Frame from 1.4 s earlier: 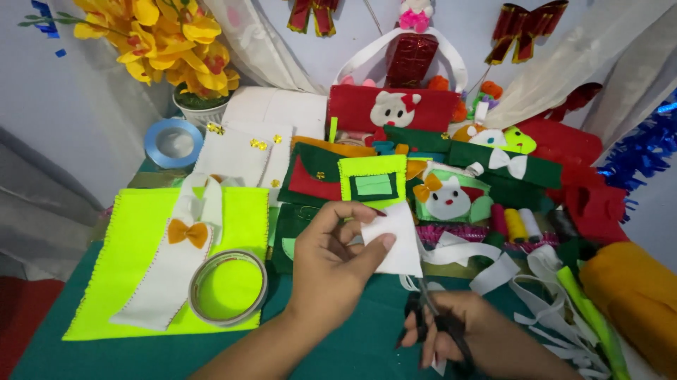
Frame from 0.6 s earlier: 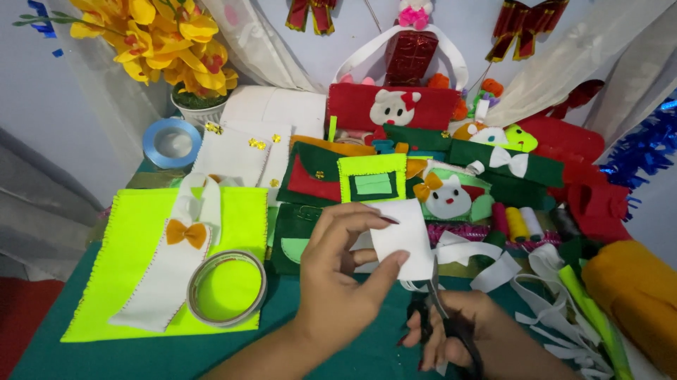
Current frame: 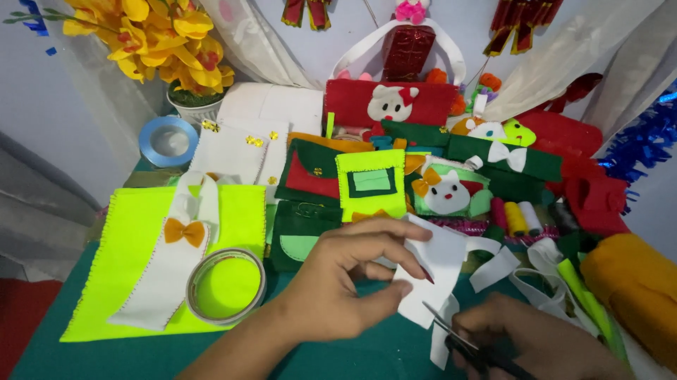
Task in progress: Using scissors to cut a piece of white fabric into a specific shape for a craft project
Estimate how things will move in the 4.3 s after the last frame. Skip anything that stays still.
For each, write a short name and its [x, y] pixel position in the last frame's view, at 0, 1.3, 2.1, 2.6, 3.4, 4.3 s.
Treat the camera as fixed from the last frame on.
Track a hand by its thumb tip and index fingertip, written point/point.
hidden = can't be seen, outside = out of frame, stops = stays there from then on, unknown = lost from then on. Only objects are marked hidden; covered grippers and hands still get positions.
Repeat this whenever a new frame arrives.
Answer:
left hand: [413, 288]/[426, 275] [425, 323]/[443, 281] [426, 331]/[444, 283] [424, 335]/[446, 284] [428, 339]/[449, 286] [431, 339]/[452, 287]
right hand: [471, 364]/[453, 339] [471, 358]/[489, 352] [457, 374]/[485, 357] [459, 366]/[488, 349] [465, 373]/[491, 347] [456, 369]/[494, 351]

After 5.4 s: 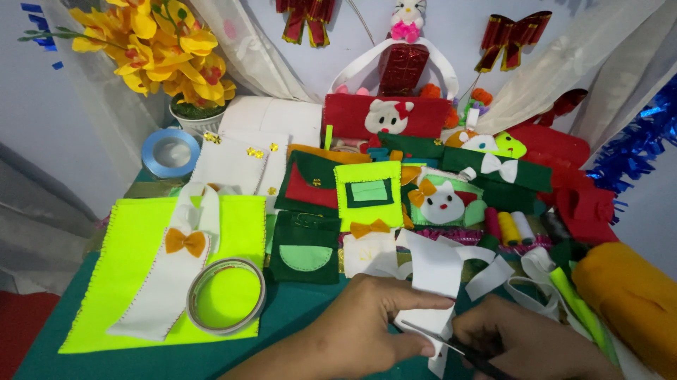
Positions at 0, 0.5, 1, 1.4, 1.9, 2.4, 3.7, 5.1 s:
white fabric piece: [434, 287] [433, 288] [435, 290] [431, 286] [423, 263] [419, 262] [391, 306] [417, 260]
black-handled scissors: [457, 348] [456, 347] [454, 350] [452, 348] [504, 324] [477, 325] [498, 273] [515, 257]
left hand: [434, 351]/[452, 301] [433, 350]/[450, 299] [434, 358]/[456, 302] [433, 354]/[453, 297] [430, 302]/[445, 280] [412, 283]/[421, 236] [394, 256]/[408, 258] [413, 270]/[385, 295]
right hand: [447, 371]/[487, 354] [454, 377]/[478, 364] [443, 374]/[459, 373] [450, 372]/[463, 371] [486, 355]/[502, 331] [487, 359]/[469, 351] [472, 296]/[469, 274] [466, 269]/[483, 239]

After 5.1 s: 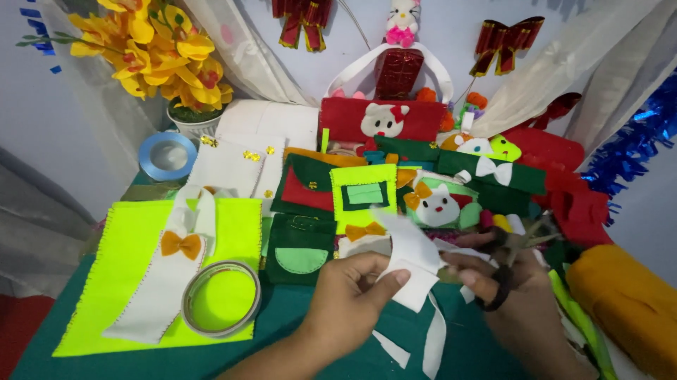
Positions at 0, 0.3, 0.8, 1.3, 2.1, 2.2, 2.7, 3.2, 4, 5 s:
white fabric piece: [413, 262] [419, 279] [417, 278] [409, 277] [409, 262] [410, 269] [385, 240] [391, 245] [393, 250] [392, 254]
black-handled scissors: [510, 259] [491, 268] [484, 276] [470, 281] [479, 288] [479, 287] [444, 303] [419, 323] stops
left hand: [409, 271]/[381, 296] [413, 280]/[399, 306] [418, 295]/[401, 302] [416, 295]/[406, 299] [404, 287]/[395, 255] [401, 288]/[424, 285] [398, 269]/[398, 252] [408, 273]/[402, 241] [410, 278]/[403, 240] [412, 284]/[407, 235]
right hand: [462, 270]/[478, 241] [445, 286]/[449, 263] [436, 288]/[455, 255] [426, 308]/[440, 259] [432, 304]/[467, 265] [435, 306]/[470, 262] [422, 328]/[416, 304] [418, 293]/[392, 343] [414, 301]/[392, 329] [419, 302]/[392, 341]

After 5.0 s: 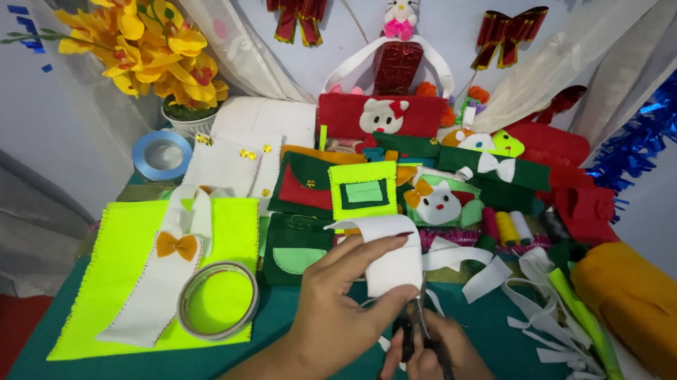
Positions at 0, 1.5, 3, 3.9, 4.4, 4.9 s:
white fabric piece: [391, 255] [397, 262] [396, 271] [398, 268] [404, 273] [403, 273]
black-handled scissors: [417, 320] [416, 313] [418, 326] [418, 327] [422, 333] [423, 331]
left hand: [412, 287]/[407, 236] [413, 278]/[423, 269] [415, 295]/[419, 289] [410, 283]/[421, 288] [416, 292]/[407, 317] [414, 289]/[410, 308]
right hand: [420, 302]/[393, 342] [407, 338]/[393, 337] [425, 301]/[396, 337] [404, 328]/[390, 336] [427, 297]/[414, 336] [424, 300]/[386, 314]

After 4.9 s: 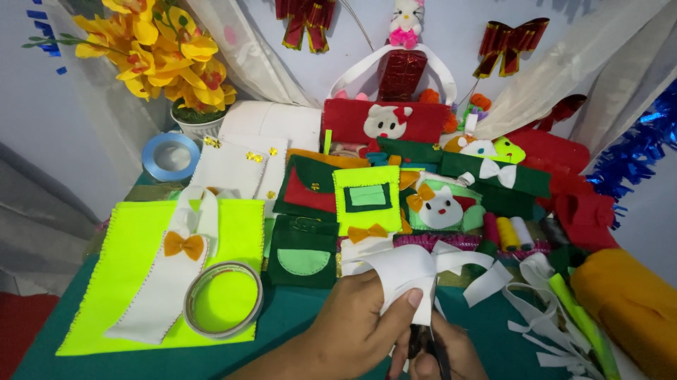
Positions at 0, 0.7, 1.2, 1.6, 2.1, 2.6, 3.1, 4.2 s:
white fabric piece: [406, 277] [407, 278] [408, 277] [408, 277] [408, 280] [397, 263] [401, 268] [413, 277]
black-handled scissors: [424, 336] [423, 334] [424, 334] [424, 334] [454, 320] [461, 330] [442, 323] [444, 322]
left hand: [417, 292]/[413, 311] [416, 291]/[421, 302] [407, 284]/[407, 309] [406, 289]/[402, 313] [403, 281]/[387, 307] [392, 267]/[401, 284] [400, 277]/[396, 295] [412, 291]/[405, 315]
right hand: [426, 305]/[388, 318] [410, 344]/[393, 312] [402, 346]/[393, 320] [402, 348]/[392, 317] [462, 346]/[432, 356] [454, 342]/[435, 338] [437, 307]/[427, 322] [454, 338]/[408, 314]

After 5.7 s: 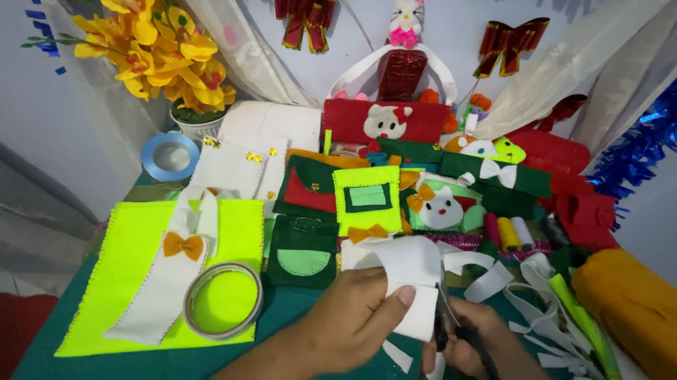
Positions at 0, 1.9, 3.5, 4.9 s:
white fabric piece: [413, 280] [412, 272] [421, 305] [419, 281]
black-handled scissors: [446, 317] [549, 311] [476, 303] [435, 359]
left hand: [411, 291]/[396, 315] [405, 275]/[402, 271] [421, 299]/[420, 270] [418, 290]/[424, 273]
right hand: [447, 335]/[418, 331] [519, 334]/[480, 287] [431, 307]/[449, 297] [436, 375]/[414, 379]

